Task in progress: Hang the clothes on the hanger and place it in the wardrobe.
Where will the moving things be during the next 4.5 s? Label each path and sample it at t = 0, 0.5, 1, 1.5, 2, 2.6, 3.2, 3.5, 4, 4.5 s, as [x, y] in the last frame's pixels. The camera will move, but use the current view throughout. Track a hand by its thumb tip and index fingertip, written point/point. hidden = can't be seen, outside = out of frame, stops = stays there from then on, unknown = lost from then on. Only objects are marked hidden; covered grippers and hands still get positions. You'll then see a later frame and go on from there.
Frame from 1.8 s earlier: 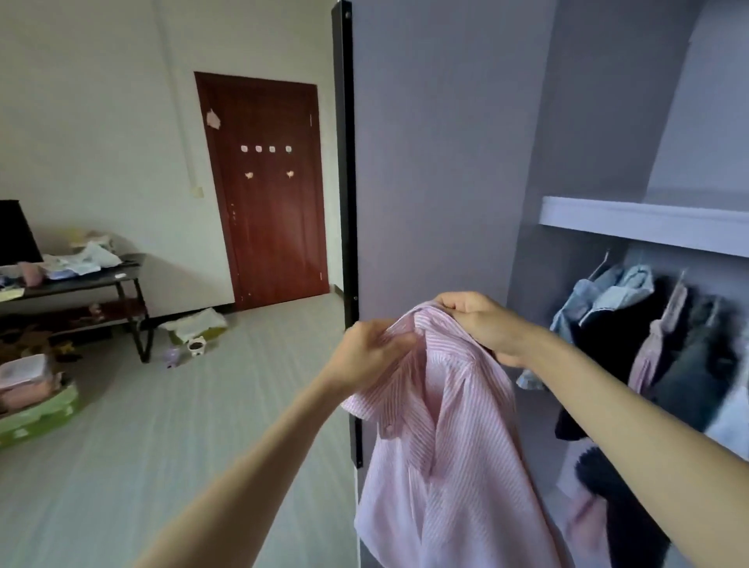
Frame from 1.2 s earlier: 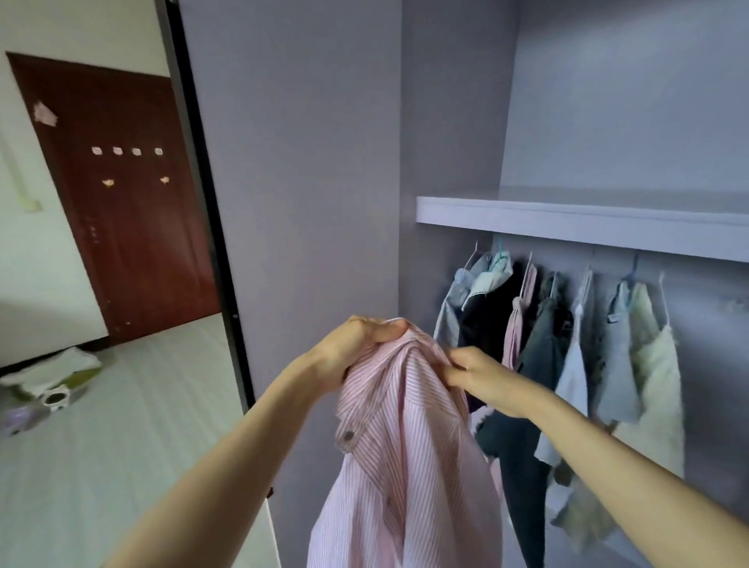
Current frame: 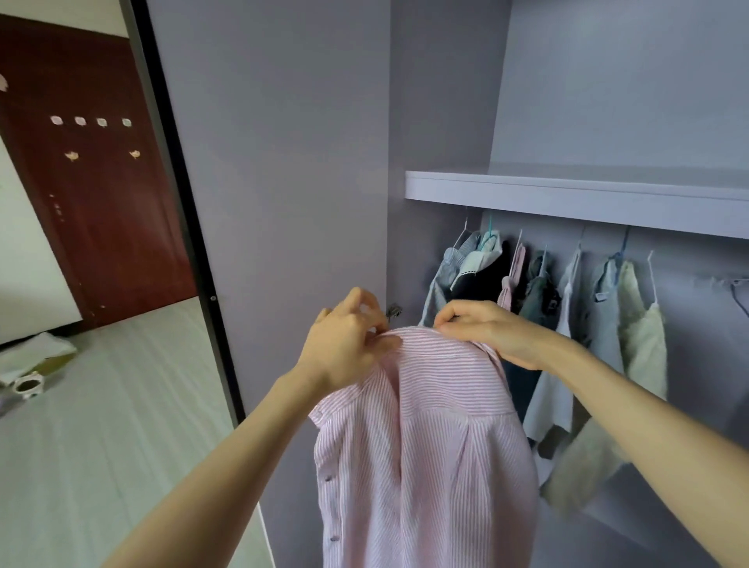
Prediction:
pink striped shirt: [427, 451] [440, 424] [482, 413] [501, 410] [572, 419] [600, 387] [564, 390] [522, 430] [471, 471] [452, 446]
white wire hanger: hidden outside outside outside outside outside [747, 329] [713, 391] [641, 450] [566, 435]
left hand: [399, 334]/[384, 330] [436, 277]/[431, 288] [445, 304]/[418, 293] [486, 314]/[481, 315] [591, 340]/[595, 341] [602, 325]/[615, 321] [572, 325]/[583, 320] [523, 358]/[542, 354] [499, 384]/[507, 381] [468, 359]/[485, 354]
right hand: [435, 331]/[433, 335] [489, 378]/[479, 379] [559, 329]/[551, 308] [595, 332]/[590, 343] [691, 333]/[684, 353] outside outside [718, 430]/[710, 439] [696, 439]/[669, 450] [621, 370]/[619, 399]

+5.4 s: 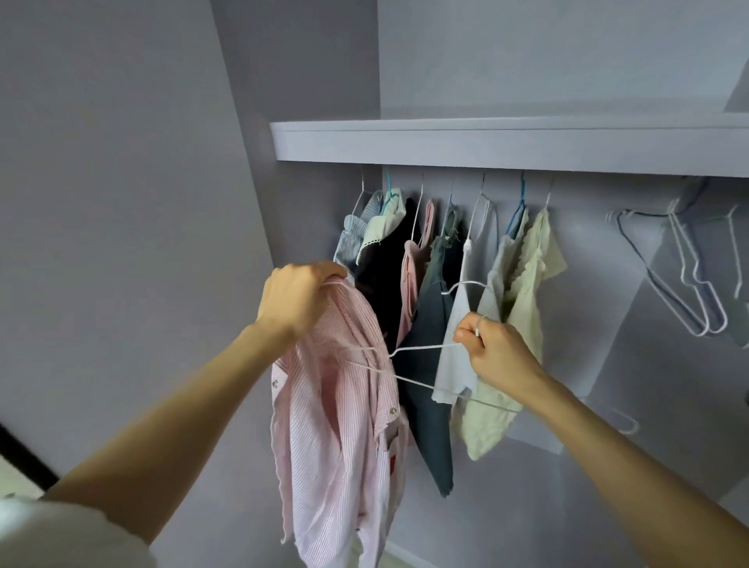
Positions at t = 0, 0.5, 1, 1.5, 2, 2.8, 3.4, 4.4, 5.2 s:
pink striped shirt: [337, 422] [342, 436] [339, 442] [336, 440] [336, 447] [342, 424] [385, 432] [415, 418] [364, 404]
white wire hanger: [468, 375] [442, 391] [426, 393] [415, 365] [394, 278] [360, 356] [353, 348] [379, 327] [389, 313]
left hand: [321, 284]/[345, 273] [304, 298]/[326, 285] [335, 310]/[356, 291] [339, 325]/[353, 317] [328, 271]/[330, 291] [303, 315]/[293, 306] [297, 330]/[309, 305] [340, 303]/[336, 302] [342, 284]/[340, 284]
right hand: [466, 334]/[459, 342] [433, 354]/[420, 358] [411, 350]/[400, 355] [405, 305]/[399, 303] [363, 376]/[373, 359] [459, 300]/[453, 287] [510, 283]/[502, 277] [536, 267]/[525, 253] [426, 299]/[435, 258]

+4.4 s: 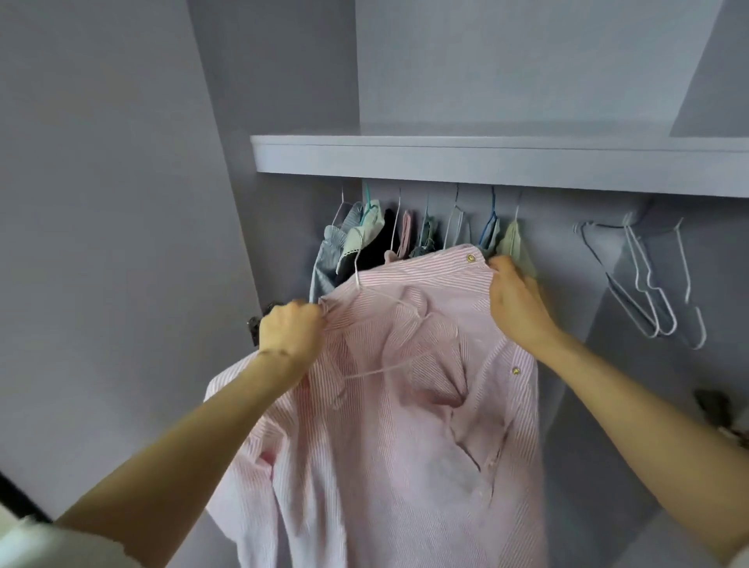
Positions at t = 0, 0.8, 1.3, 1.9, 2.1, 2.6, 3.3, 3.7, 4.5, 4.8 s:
pink striped shirt: [392, 422] [341, 408] [364, 431] [366, 437] [359, 441] [349, 443] [345, 437] [327, 449] [372, 435] [375, 424]
white wire hanger: [357, 334] [365, 319] [361, 324] [348, 350] [344, 347] [345, 349] [319, 341] [294, 349] [325, 338] [347, 318]
left hand: [319, 310]/[315, 310] [319, 292]/[319, 292] [311, 297]/[320, 303] [344, 286]/[356, 296] [343, 283]/[358, 292] [349, 293]/[361, 295] [306, 266]/[326, 275] [275, 258]/[288, 271] [304, 254]/[319, 269] [337, 228]/[352, 249]
right hand: [504, 275]/[494, 262] [400, 306]/[409, 267] [408, 310]/[422, 325] [385, 331]/[395, 326] [380, 330]/[379, 317] [370, 315]/[366, 317] [427, 338]/[427, 343] [417, 368]/[419, 366] [481, 333]/[484, 354] [438, 331]/[438, 311]

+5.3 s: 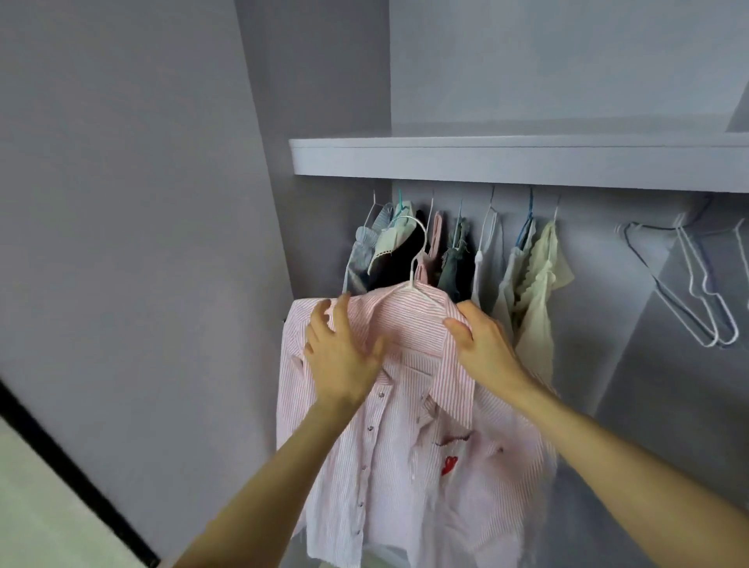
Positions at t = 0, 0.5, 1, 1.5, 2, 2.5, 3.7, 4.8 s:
pink striped shirt: [410, 433] [424, 436] [413, 437] [417, 441] [446, 440] [421, 423] outside [581, 373]
white wire hanger: [410, 319] [394, 342] [411, 332] [408, 341] [433, 332] [419, 320] [687, 510] [591, 255]
left hand: [385, 333]/[348, 299] [311, 301]/[326, 277] [378, 370]/[359, 350] [403, 304]/[409, 318] [431, 292]/[426, 305] [414, 290]/[415, 297] [543, 406]/[552, 395] [543, 308]/[548, 288]
right hand: [446, 317]/[455, 327] [438, 334]/[436, 330] [451, 325]/[453, 328] [447, 331]/[451, 333] [483, 349]/[482, 324] [500, 327]/[503, 359] outside [626, 319]/[621, 277]

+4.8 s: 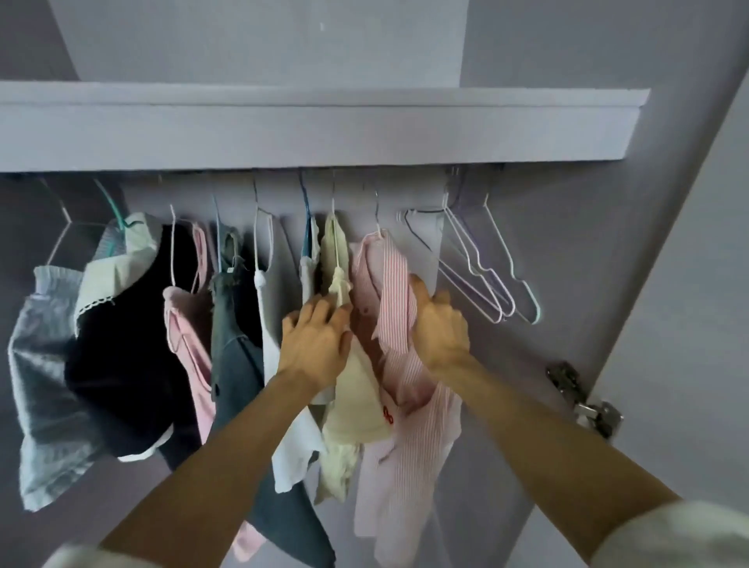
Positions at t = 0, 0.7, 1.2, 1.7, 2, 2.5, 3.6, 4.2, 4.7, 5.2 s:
pink striped shirt: [404, 392] [388, 370] [392, 324] stops
white wire hanger: [380, 252] [375, 222] [371, 213] stops
left hand: [348, 326]/[348, 297] [337, 350]/[343, 320] [286, 416]/[286, 375] outside unknown
right hand: [430, 316]/[415, 268] [394, 288]/[393, 243] [383, 380]/[374, 356] outside unknown

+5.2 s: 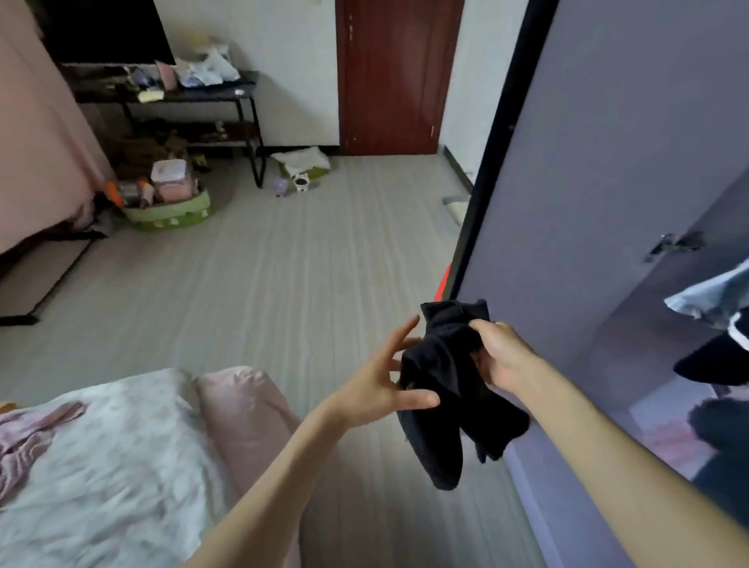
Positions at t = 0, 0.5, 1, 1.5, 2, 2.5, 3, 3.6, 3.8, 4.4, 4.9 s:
black top: [454, 386] [528, 384] [619, 378] outside outside outside outside outside outside outside outside
left hand: [437, 395]/[426, 323] [567, 314]/[567, 327] [676, 344]/[693, 327] [695, 337]/[708, 345] outside outside outside outside outside outside outside
right hand: [464, 324]/[451, 324] [584, 364]/[593, 335] [728, 313]/[725, 313] outside outside outside outside outside outside outside outside

